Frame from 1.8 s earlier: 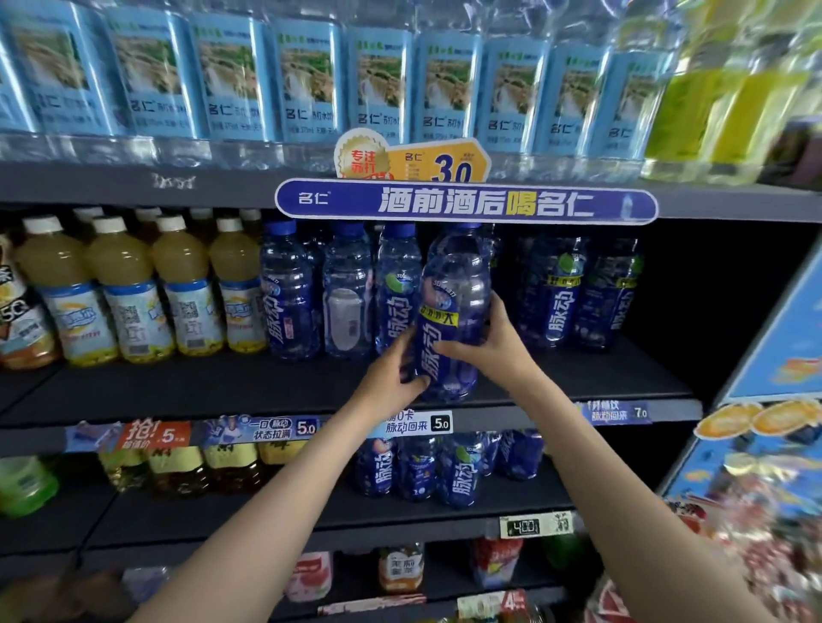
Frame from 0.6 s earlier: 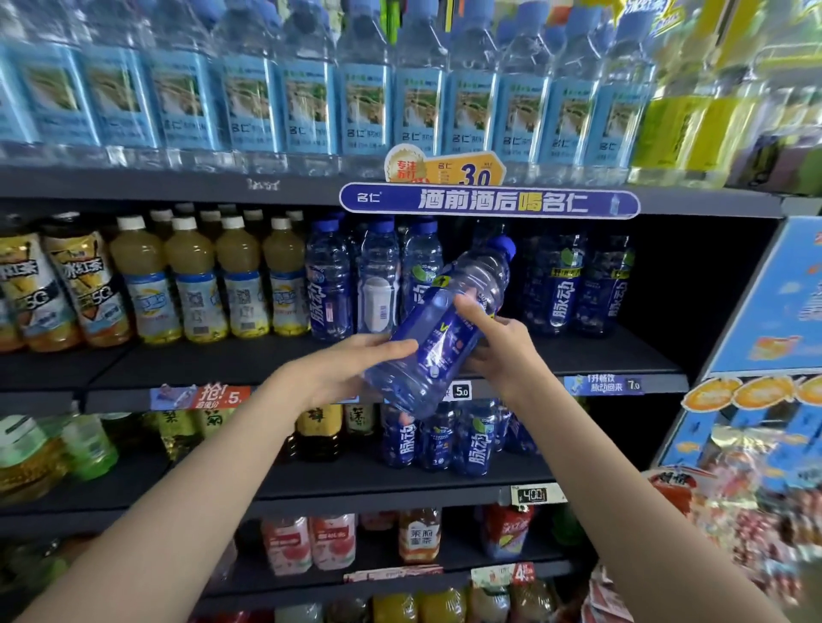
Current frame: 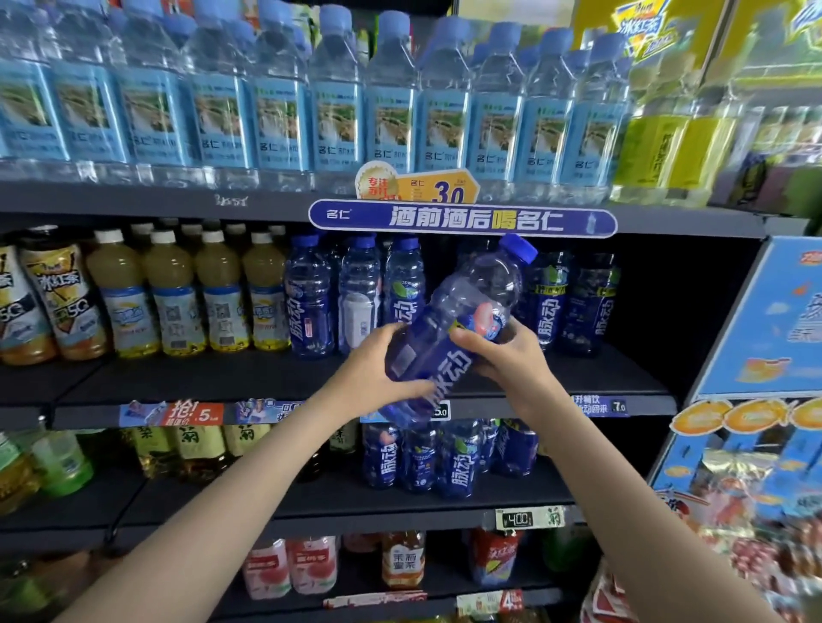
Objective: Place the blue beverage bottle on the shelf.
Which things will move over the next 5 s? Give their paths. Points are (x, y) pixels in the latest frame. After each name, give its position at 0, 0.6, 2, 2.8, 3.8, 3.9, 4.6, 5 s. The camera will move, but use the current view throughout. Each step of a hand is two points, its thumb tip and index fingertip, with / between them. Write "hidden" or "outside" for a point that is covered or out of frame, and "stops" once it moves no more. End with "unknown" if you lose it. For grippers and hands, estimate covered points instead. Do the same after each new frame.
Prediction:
large blue bottle with peach label: (456, 331) (444, 316) (435, 373) (460, 316) (428, 299) (429, 301) (437, 302) (437, 302)
large blue bottle with peach label: hidden (479, 267) (479, 267) hidden (473, 278) (472, 281) (516, 332) (503, 341)
left hand: (438, 383)/(409, 317) (450, 374)/(428, 311) (446, 375)/(445, 319) (472, 337)/(427, 303) (431, 339)/(395, 292) (431, 338)/(396, 294) (507, 374)/(480, 334) (491, 377)/(491, 364)
right hand: (450, 337)/(462, 322) (443, 337)/(444, 291) (438, 345)/(467, 301) (434, 365)/(489, 284) (448, 310)/(493, 298) (449, 314)/(491, 302) (486, 326)/(520, 327) (536, 316)/(518, 328)

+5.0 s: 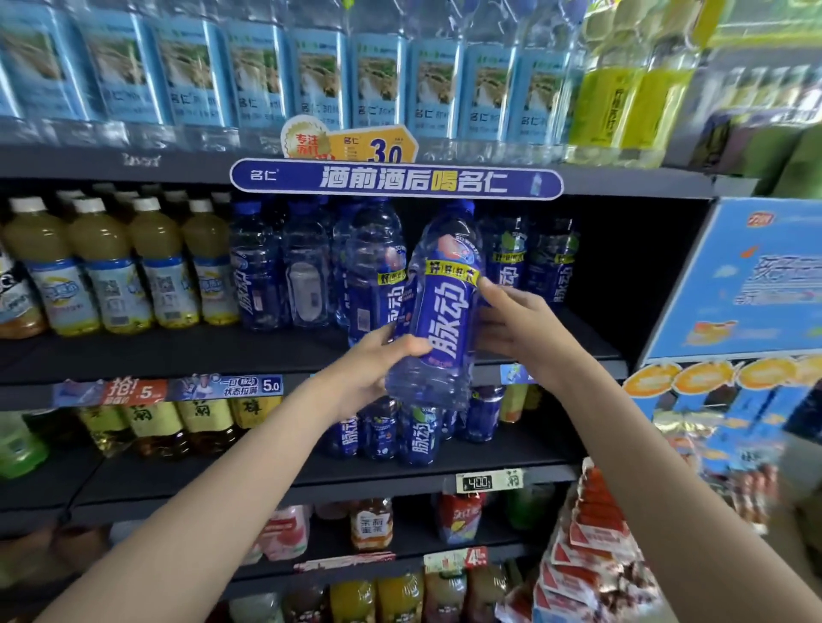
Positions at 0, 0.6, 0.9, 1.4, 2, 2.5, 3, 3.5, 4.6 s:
large blue bottle with peach label: (378, 272) (378, 272) (378, 272) (378, 272) (373, 270) (376, 276) (374, 277) (376, 277) (430, 264)
large blue bottle with peach label: (443, 308) (417, 322) (436, 312) (449, 287) (494, 303) (476, 288) (445, 276) (431, 254) hidden
left hand: (431, 345)/(434, 333) (405, 376)/(403, 365) (419, 384)/(373, 312) (454, 361)/(415, 305) (397, 334)/(375, 295) (393, 307)/(348, 268) (392, 307)/(350, 268) (389, 312)/(352, 274) (431, 286)/(414, 268)
right hand: (476, 282)/(462, 295) (419, 316)/(427, 299) (415, 309)/(447, 289) (456, 292)/(473, 258) (464, 335)/(510, 289) (457, 324)/(498, 260) (424, 309)/(472, 267) (418, 292)/(448, 281) (472, 283)/(521, 262)

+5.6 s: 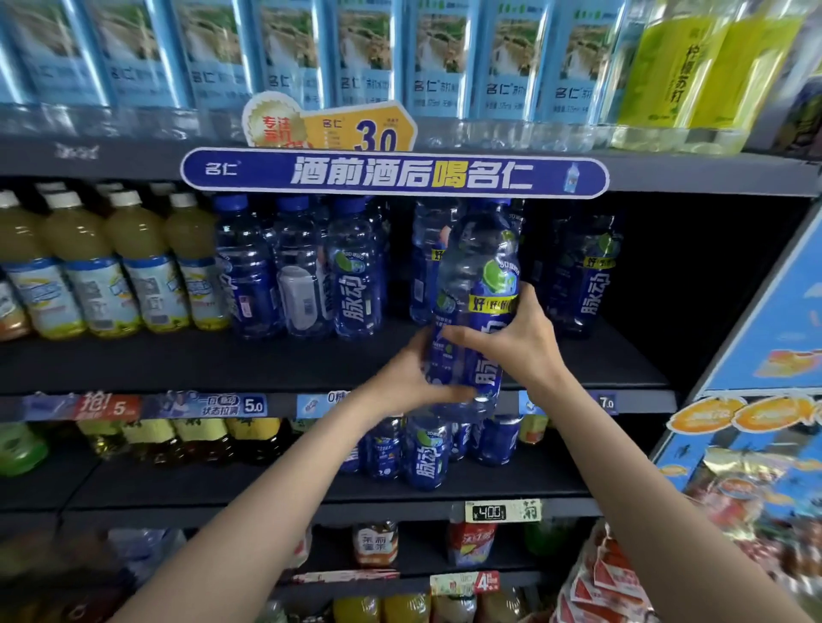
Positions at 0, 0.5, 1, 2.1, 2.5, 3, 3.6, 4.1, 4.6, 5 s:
large blue bottle with lime label: (475, 308) (380, 396) (310, 482) (281, 376) (227, 392) (323, 384) (385, 298) (444, 275) stops
large blue bottle with peach label: hidden (501, 249) (501, 249) (501, 249) (501, 249) (501, 249) (501, 249) (501, 249) (505, 241) (505, 270)
left hand: (479, 390)/(455, 330) (399, 366)/(399, 363) (389, 423)/(394, 384) (371, 396)/(306, 322) (348, 393)/(344, 342) (395, 395)/(353, 310) (410, 358)/(387, 320) (461, 325)/(412, 280) (447, 320)/(405, 272) (445, 321)/(404, 274)
right hand: (443, 327)/(492, 292) (457, 278)/(436, 298) (396, 337)/(419, 295) (291, 317)/(375, 281) (340, 310)/(368, 266) (394, 329)/(428, 278) (376, 339)/(421, 244) (431, 286)/(469, 245) (478, 273)/(517, 266) (475, 304)/(523, 289)

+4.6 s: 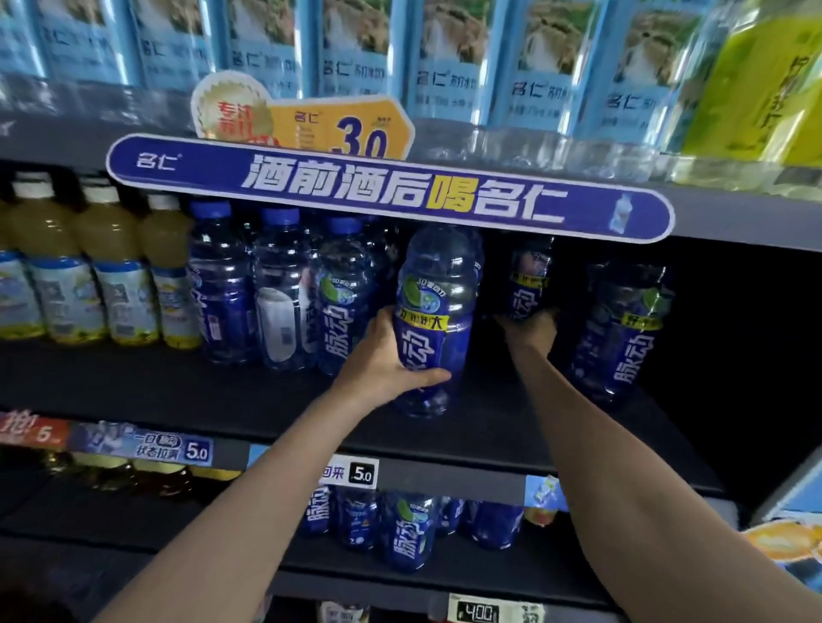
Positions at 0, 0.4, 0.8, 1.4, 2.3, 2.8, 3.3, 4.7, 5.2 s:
large blue bottle with lime label: (433, 321) (430, 326) (383, 306) (383, 306) (383, 306) (383, 306) (383, 306) (433, 323) (433, 325)
large blue bottle with peach label: (527, 283) (522, 318) (534, 358) (424, 435) (345, 454) (340, 478) (375, 487) (523, 306) (508, 292)
left hand: (445, 371)/(403, 307) (443, 372)/(402, 310) (437, 387)/(412, 331) (428, 497)/(398, 370) (307, 504)/(307, 373) (274, 499)/(301, 381) (391, 592)/(401, 451) (446, 361)/(403, 303) (448, 361)/(404, 306)
right hand: (491, 315)/(538, 312) (482, 353)/(542, 342) (489, 354)/(585, 310) (407, 393)/(446, 406) (380, 374)/(406, 391) (419, 382)/(419, 390) (374, 536)/(429, 403) (487, 342)/(544, 335) (504, 346)/(520, 335)

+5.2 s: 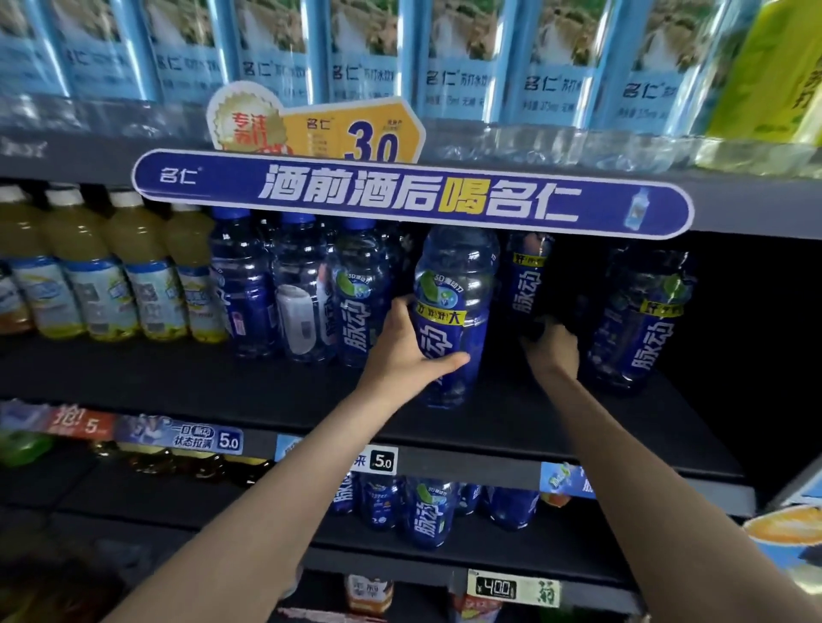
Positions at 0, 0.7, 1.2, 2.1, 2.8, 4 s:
large blue bottle with lime label: (451, 319) (541, 307) (542, 296) (558, 274) stops
large blue bottle with lime label: (641, 321) (644, 314) (622, 327) (538, 399) (432, 469) (431, 470)
left hand: (466, 353)/(422, 299) (561, 335)/(501, 283) (549, 334)/(502, 278) (520, 450)/(514, 411) (421, 553)/(394, 400) (407, 542)/(381, 422)
right hand: (522, 334)/(539, 322) (592, 341)/(670, 326) (575, 353)/(650, 331) (594, 327)/(564, 359) (400, 440)/(486, 370) (427, 390)/(467, 387)

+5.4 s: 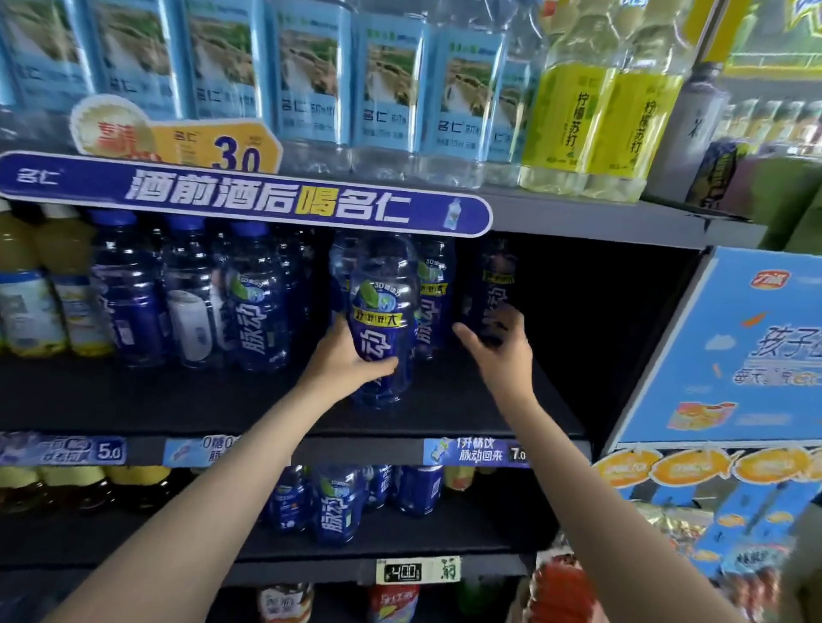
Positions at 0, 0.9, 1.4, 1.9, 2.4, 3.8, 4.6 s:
large blue bottle with lime label: (381, 319) (390, 311) (328, 301) (328, 301) (328, 301) (328, 301) (387, 316)
large blue bottle with peach label: (493, 289) (481, 309) (463, 352) (354, 381) (345, 390) (376, 411) (512, 337)
left hand: (399, 359)/(366, 315) (404, 350)/(366, 312) (423, 423)/(403, 367) (307, 429)/(340, 404) (315, 499)/(322, 399) (234, 382)/(300, 390) (392, 342)/(358, 309)
right hand: (453, 328)/(491, 309) (446, 333)/(502, 324) (426, 357)/(493, 321) (434, 330)/(412, 360) (330, 338)/(382, 309) (422, 359)/(406, 370) (486, 328)/(557, 289)

